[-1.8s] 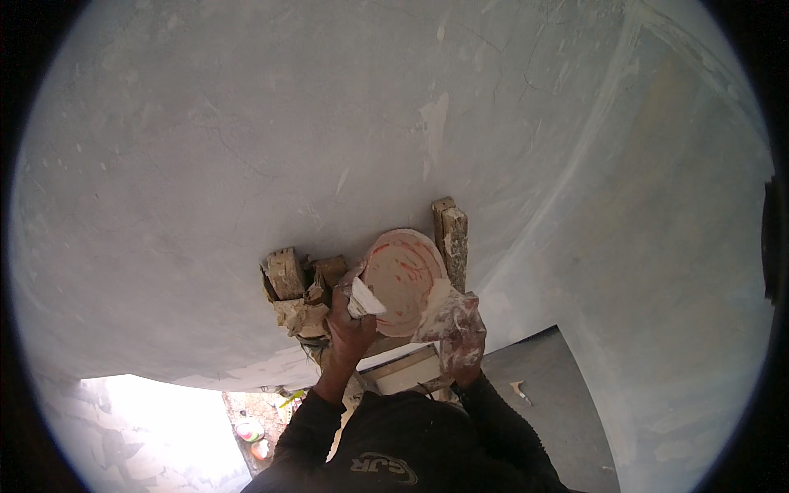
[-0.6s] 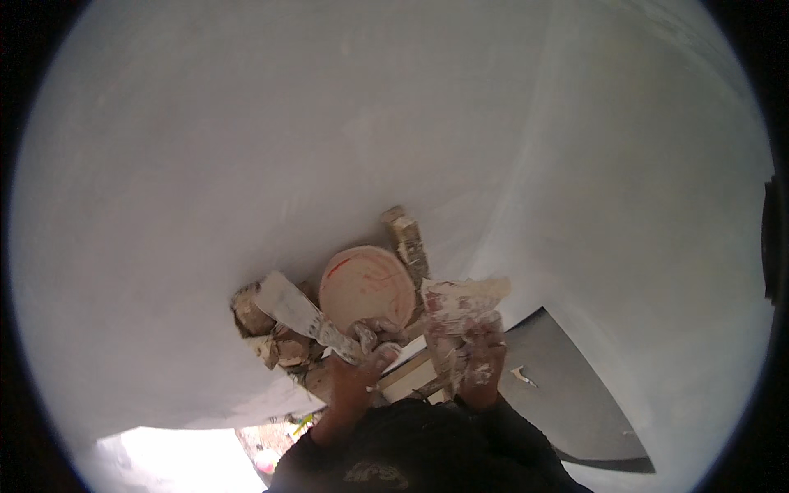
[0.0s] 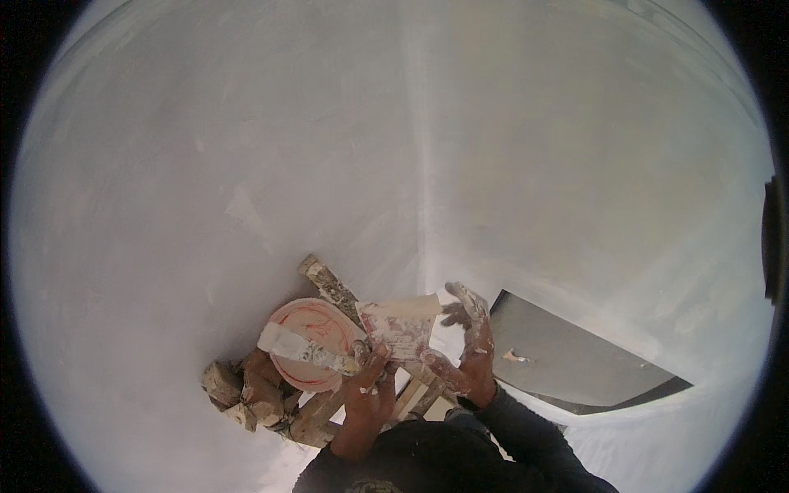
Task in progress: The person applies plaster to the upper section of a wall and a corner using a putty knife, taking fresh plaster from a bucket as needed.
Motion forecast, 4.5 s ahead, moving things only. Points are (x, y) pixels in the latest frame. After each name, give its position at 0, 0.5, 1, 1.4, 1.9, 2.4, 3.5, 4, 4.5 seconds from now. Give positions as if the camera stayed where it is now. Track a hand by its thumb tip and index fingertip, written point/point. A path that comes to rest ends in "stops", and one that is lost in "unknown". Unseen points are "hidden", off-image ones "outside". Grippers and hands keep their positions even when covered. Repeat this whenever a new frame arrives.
metal putty knife with handle: (311, 351) (312, 345) (323, 337) (335, 329) (325, 326) (321, 325) (223, 413) (165, 448) (203, 409)
flat red plaster-covered scraper: (398, 327) (408, 324) (419, 320) (434, 330) (425, 323) (421, 313) (350, 87) (339, 194) (302, 135)
left hand: (384, 361)/(375, 340) (390, 360)/(384, 336) (400, 365)/(403, 338) (411, 361)/(409, 337) (402, 360)/(403, 341) (402, 354)/(402, 328) (298, 376)/(293, 366) (186, 390)/(190, 382) (213, 371)/(214, 371)
right hand: (421, 355)/(450, 297) (438, 359)/(453, 304) (450, 363)/(458, 320) (478, 367)/(482, 300) (479, 385)/(484, 320) (517, 359)/(495, 294) (348, 133)/(353, 106) (358, 220)/(350, 200) (336, 164)/(322, 146)

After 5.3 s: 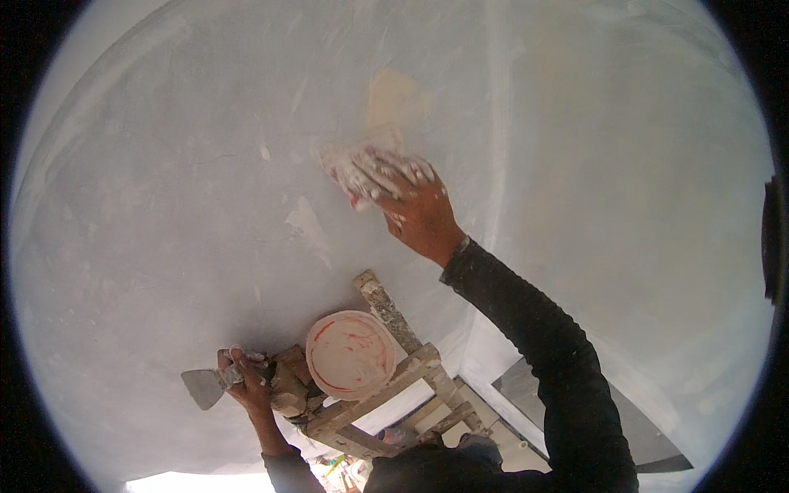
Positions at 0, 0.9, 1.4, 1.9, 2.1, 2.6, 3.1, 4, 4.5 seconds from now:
metal putty knife with handle: (218, 381) (184, 406) (200, 398) (401, 292) (389, 259) (415, 293) (428, 301) (427, 290) hidden
flat red plaster-covered scraper: (362, 168) (433, 315) (450, 256) (500, 341) (508, 363) (517, 375) stops
left hand: (237, 352)/(242, 357) (212, 378)/(212, 371) (220, 364)/(218, 359) (387, 303)/(369, 295) (385, 276)/(370, 265) (403, 308)/(398, 295) (415, 301)/(411, 298) (416, 294)/(411, 288) (429, 310)/(420, 303)
right hand: (390, 212)/(366, 187) (442, 328)/(427, 318) (465, 267)/(460, 252) (507, 348)/(508, 338) (513, 372)/(515, 362) (526, 384)/(528, 374) (528, 389)/(530, 380) (526, 390)/(532, 379) (533, 386)/(532, 376)

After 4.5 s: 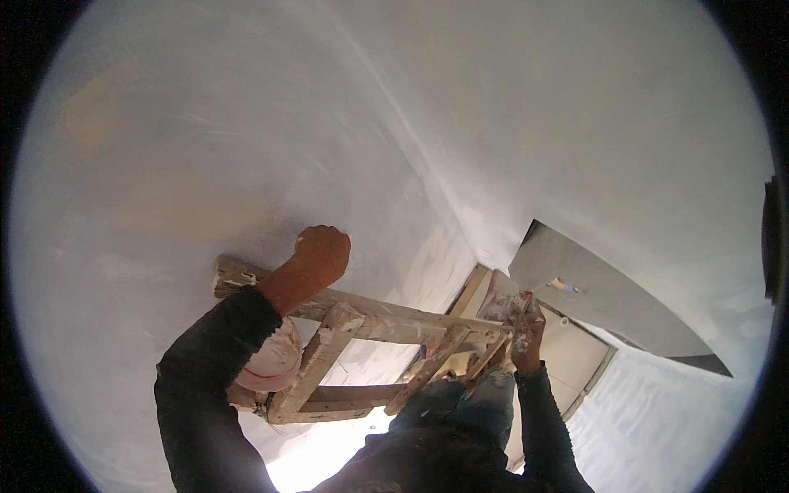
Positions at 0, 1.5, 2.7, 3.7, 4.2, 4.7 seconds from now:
metal putty knife with handle: hidden (174, 340) (170, 372) hidden hidden (80, 406)
flat red plaster-covered scraper: (503, 299) (288, 128) (194, 179) (363, 272) (392, 282) (371, 299)
left hand: (340, 252)/(328, 246) (201, 364)/(184, 356) (186, 382)/(189, 376) (124, 405)/(114, 408) unknown
right hand: (518, 311)/(519, 294) (318, 150)/(286, 132) (223, 209)/(189, 202) (373, 284)/(359, 276) (395, 296)/(383, 290) (373, 306)/(372, 299)

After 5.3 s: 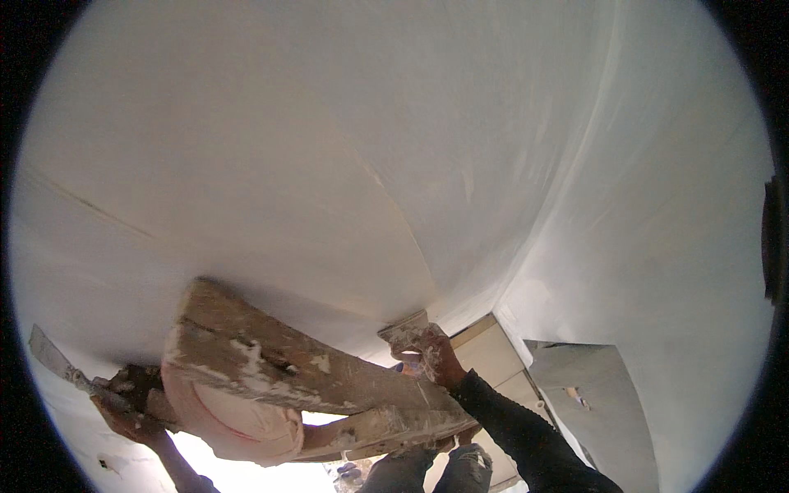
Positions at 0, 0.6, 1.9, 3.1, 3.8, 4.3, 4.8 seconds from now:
metal putty knife with handle: (69, 371) (95, 362) (106, 346) (111, 356) (69, 329) (43, 308) (71, 312)
flat red plaster-covered scraper: (407, 335) (374, 317) hidden outside (432, 310) (443, 266) hidden
left hand: (104, 401)/(98, 376) (118, 393)/(124, 373) (123, 377)/(127, 368) (130, 390)/(134, 370) unknown
right hand: (408, 350)/(407, 335) (399, 332)/(385, 319) unknown

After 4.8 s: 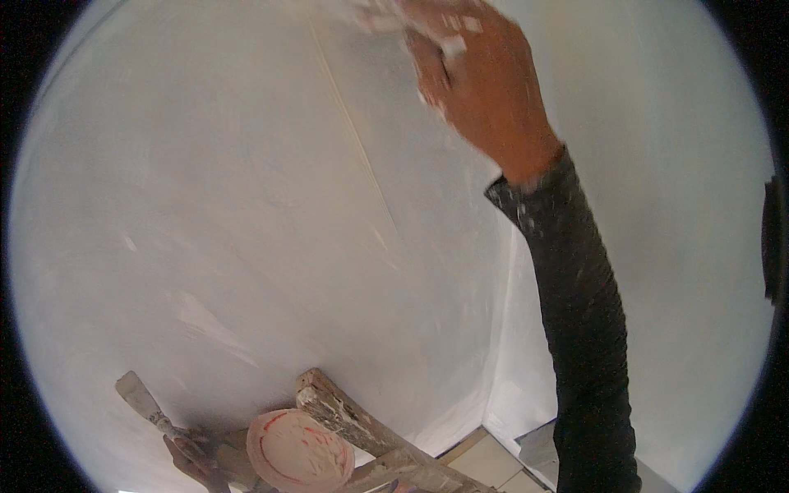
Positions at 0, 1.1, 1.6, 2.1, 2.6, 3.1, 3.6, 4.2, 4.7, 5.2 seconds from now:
metal putty knife with handle: (155, 414) hidden (149, 424) (147, 422) (149, 419) (152, 422) (156, 419) (131, 422) stops
flat red plaster-covered scraper: (364, 12) (435, 414) (463, 255) (488, 293) (436, 395) (424, 394) outside (439, 414) (351, 324) (423, 427)
right hand: (425, 42)/(395, 7) (441, 426)/(435, 418) (479, 299)/(473, 284) (492, 325)/(487, 310) (446, 410)/(434, 401) (435, 402)/(426, 383) (394, 41)/(362, 12) (444, 426)/(432, 412) (358, 366)/(343, 338) (428, 441)/(419, 433)

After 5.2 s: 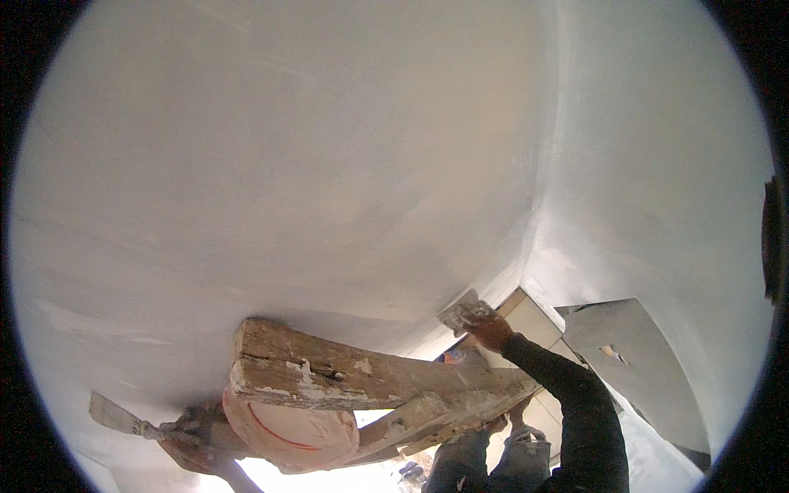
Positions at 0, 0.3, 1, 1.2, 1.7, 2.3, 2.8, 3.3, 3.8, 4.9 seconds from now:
flat red plaster-covered scraper: (462, 312) (517, 190) (493, 292) (531, 249) (526, 268) (510, 209) (516, 230) (416, 296) (448, 300) (490, 298)
left hand: (173, 445)/(163, 426) (172, 444)/(179, 430) (166, 440)/(168, 423) (174, 432)/(171, 417) (182, 421)/(178, 407) (179, 425)/(176, 408) (171, 429)/(172, 410) (172, 435)/(173, 420) (172, 435)/(168, 419) (160, 446)/(170, 430)
right hand: (470, 330)/(458, 321) (532, 225)/(527, 206) (493, 302)/(489, 287) (525, 257)/(528, 241) (511, 265)/(516, 255) (492, 243)/(501, 226) (508, 235)/(518, 219) (443, 313)/(430, 303) (461, 303)/(461, 293) (481, 308)/(484, 299)

